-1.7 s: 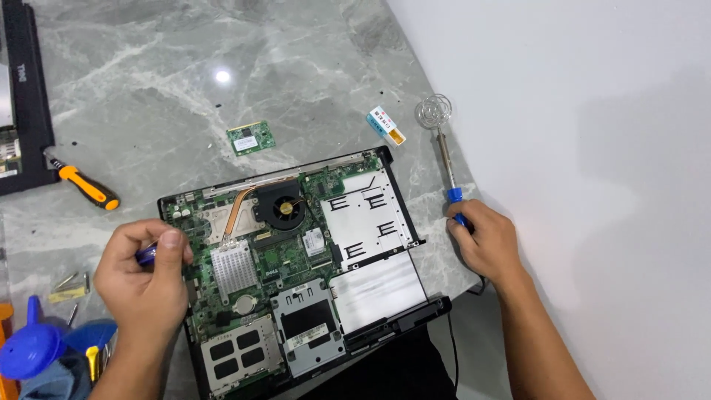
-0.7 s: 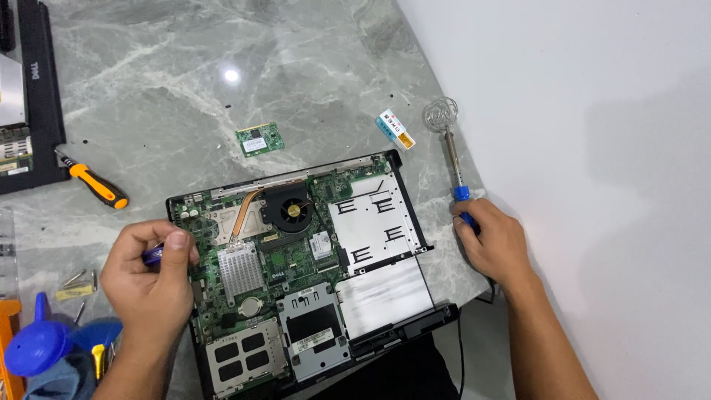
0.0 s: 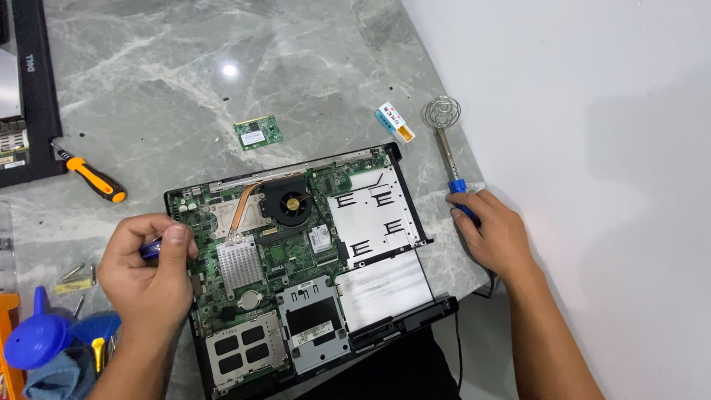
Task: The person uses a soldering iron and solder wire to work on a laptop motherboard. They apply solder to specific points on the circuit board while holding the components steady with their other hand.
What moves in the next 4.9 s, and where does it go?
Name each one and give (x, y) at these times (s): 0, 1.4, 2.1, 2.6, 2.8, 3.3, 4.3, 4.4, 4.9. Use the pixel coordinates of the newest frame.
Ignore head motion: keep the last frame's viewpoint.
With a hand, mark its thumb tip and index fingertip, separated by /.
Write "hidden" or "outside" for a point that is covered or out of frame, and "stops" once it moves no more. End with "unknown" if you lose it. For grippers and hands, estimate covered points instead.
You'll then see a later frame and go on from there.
blue-handled soldering iron: (457, 186) (456, 189) (465, 205) stops
purple solder wire spool: (151, 249) (150, 248) (153, 250) (152, 251) (153, 260) (180, 274) (198, 257) (188, 257) (163, 227)
small white and blue rosin box: (394, 122) (394, 122) (390, 122) (395, 107) (400, 106) (418, 136) stops
open laptop base with motherboard: (307, 268) (307, 268) (307, 268) (307, 268) (307, 268) (307, 268) (307, 268) (307, 268) (312, 241)
left hand: (177, 222)/(177, 231) (176, 222)/(176, 231) (182, 225)/(182, 229) (185, 223)/(185, 230) (186, 232)/(183, 236) (209, 254)/(212, 255) (225, 237)/(230, 242) (212, 232)/(220, 242) (188, 204)/(194, 219)
right hand: (458, 213)/(449, 200) (465, 205)/(460, 190) (386, 121)/(389, 93) (392, 111)/(395, 88) (397, 111)/(402, 86) (422, 138)/(435, 106) unknown

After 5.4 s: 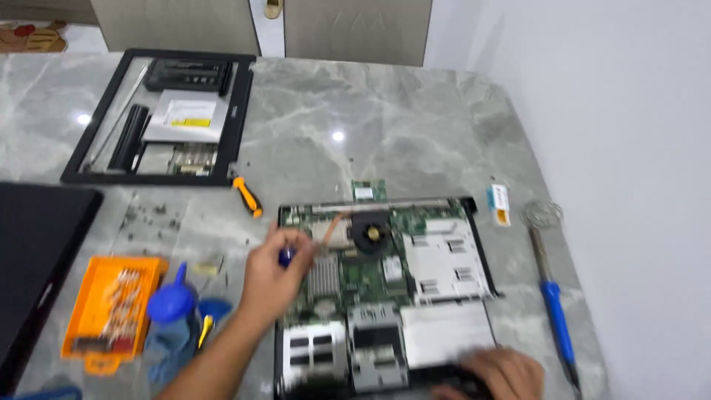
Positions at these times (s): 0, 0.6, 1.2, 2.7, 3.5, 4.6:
blue-handled soldering iron: (550, 290) (550, 290) (550, 290) (550, 290) (538, 277) (577, 289)
purple solder wire spool: (287, 257) (293, 273) (298, 281) (255, 273) (300, 296) (299, 303)
left hand: (312, 244)/(308, 253) (319, 265)/(316, 268) (329, 276)/(323, 272) (278, 254)/(266, 241) (331, 286)/(332, 277) (329, 289)/(330, 283)
right hand: (430, 380)/(464, 359) (422, 398)/(455, 379) (424, 397)/(456, 378) (424, 398)/(456, 376) (539, 333)/(572, 317) (582, 349)/(596, 335)

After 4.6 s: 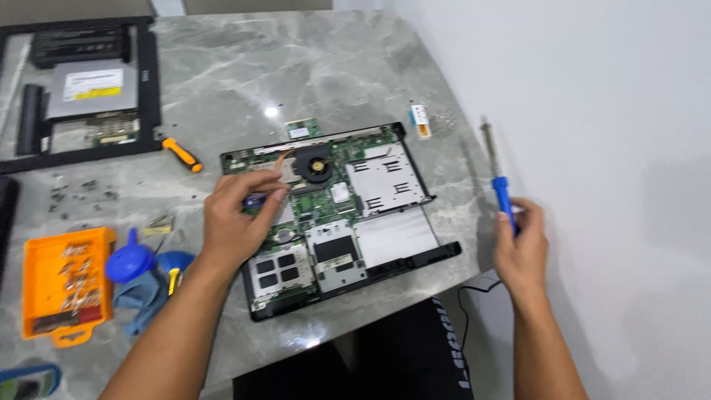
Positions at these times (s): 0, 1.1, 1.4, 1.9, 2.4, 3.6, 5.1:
blue-handled soldering iron: (500, 186) (402, 84) (408, 99) (382, 162) (385, 186) (356, 173) (357, 170)
purple solder wire spool: (254, 201) (254, 192) (260, 191) (263, 193) (267, 196) (278, 206) (284, 207)
left hand: (282, 188)/(281, 175) (280, 184)/(274, 182) (284, 188)/(262, 168) (281, 193)/(261, 175) (286, 200)/(263, 178) (290, 206)/(277, 188) (294, 207)/(278, 194)
right hand: (506, 215)/(514, 202) (444, 118)/(434, 87) (444, 113)/(431, 96) (418, 144)/(407, 148) (406, 170)/(399, 176) (384, 170)/(372, 173) (373, 170)/(366, 169)

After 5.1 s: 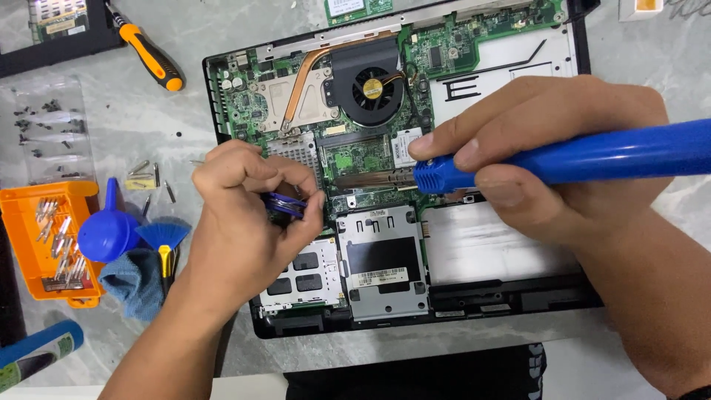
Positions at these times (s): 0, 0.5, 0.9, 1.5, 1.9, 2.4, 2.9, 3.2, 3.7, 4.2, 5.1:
blue-handled soldering iron: (435, 176) (464, 145) (479, 136) (484, 130) (488, 128) (488, 130) (479, 139) (472, 149) (452, 164) (455, 164) (435, 169)
purple solder wire spool: (284, 204) (260, 185) (239, 164) (210, 158) (204, 140) (247, 156) (261, 151) (272, 153) (287, 162) stops
left hand: (310, 191)/(263, 193) (301, 171)/(241, 148) (261, 174)/(230, 139) (243, 155)/(225, 135) (233, 152)/(243, 129) (275, 162)/(273, 138) (289, 162)/(271, 139) (295, 165)/(275, 140) (307, 173)/(281, 138) (309, 172)/(288, 163) (308, 172)/(283, 160)
right hand: (479, 168)/(461, 150) (555, 129)/(504, 117) (577, 113)/(522, 96) (602, 115)/(545, 88) (609, 109)/(551, 83) (611, 112)/(552, 85) (595, 125)/(536, 95) (572, 125)/(523, 109) (509, 144)/(475, 137) (515, 146)/(481, 139) (479, 158)/(454, 145)

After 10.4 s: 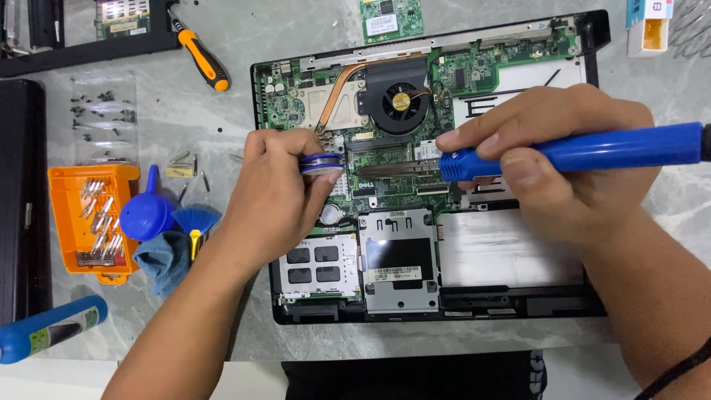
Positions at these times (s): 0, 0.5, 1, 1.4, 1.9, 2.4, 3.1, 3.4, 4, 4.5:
blue-handled soldering iron: (460, 166) (541, 117) (540, 125) (535, 126) (535, 126) (537, 125) (534, 126) (535, 126) (540, 118) (542, 107)
purple solder wire spool: (320, 163) (230, 172) (227, 168) (236, 165) (241, 166) (246, 167) (246, 167) (248, 169) (250, 173) (252, 174)
left hand: (335, 171)/(316, 159) (279, 175)/(219, 168) (277, 172)/(221, 161) (284, 172)/(229, 161) (286, 172)/(231, 161) (292, 173)/(236, 162) (292, 175)/(235, 164) (296, 176)/(238, 164) (296, 178)/(238, 170) (298, 181)/(241, 170)
right hand: (502, 149)/(483, 144) (654, 66)/(601, 78) (641, 73)/(594, 86) (641, 69)/(591, 77) (641, 64)/(585, 80) (642, 69)/(587, 80) (641, 67)/(586, 81) (645, 66)/(591, 79) (649, 60)/(595, 73) (647, 53)/(601, 66)

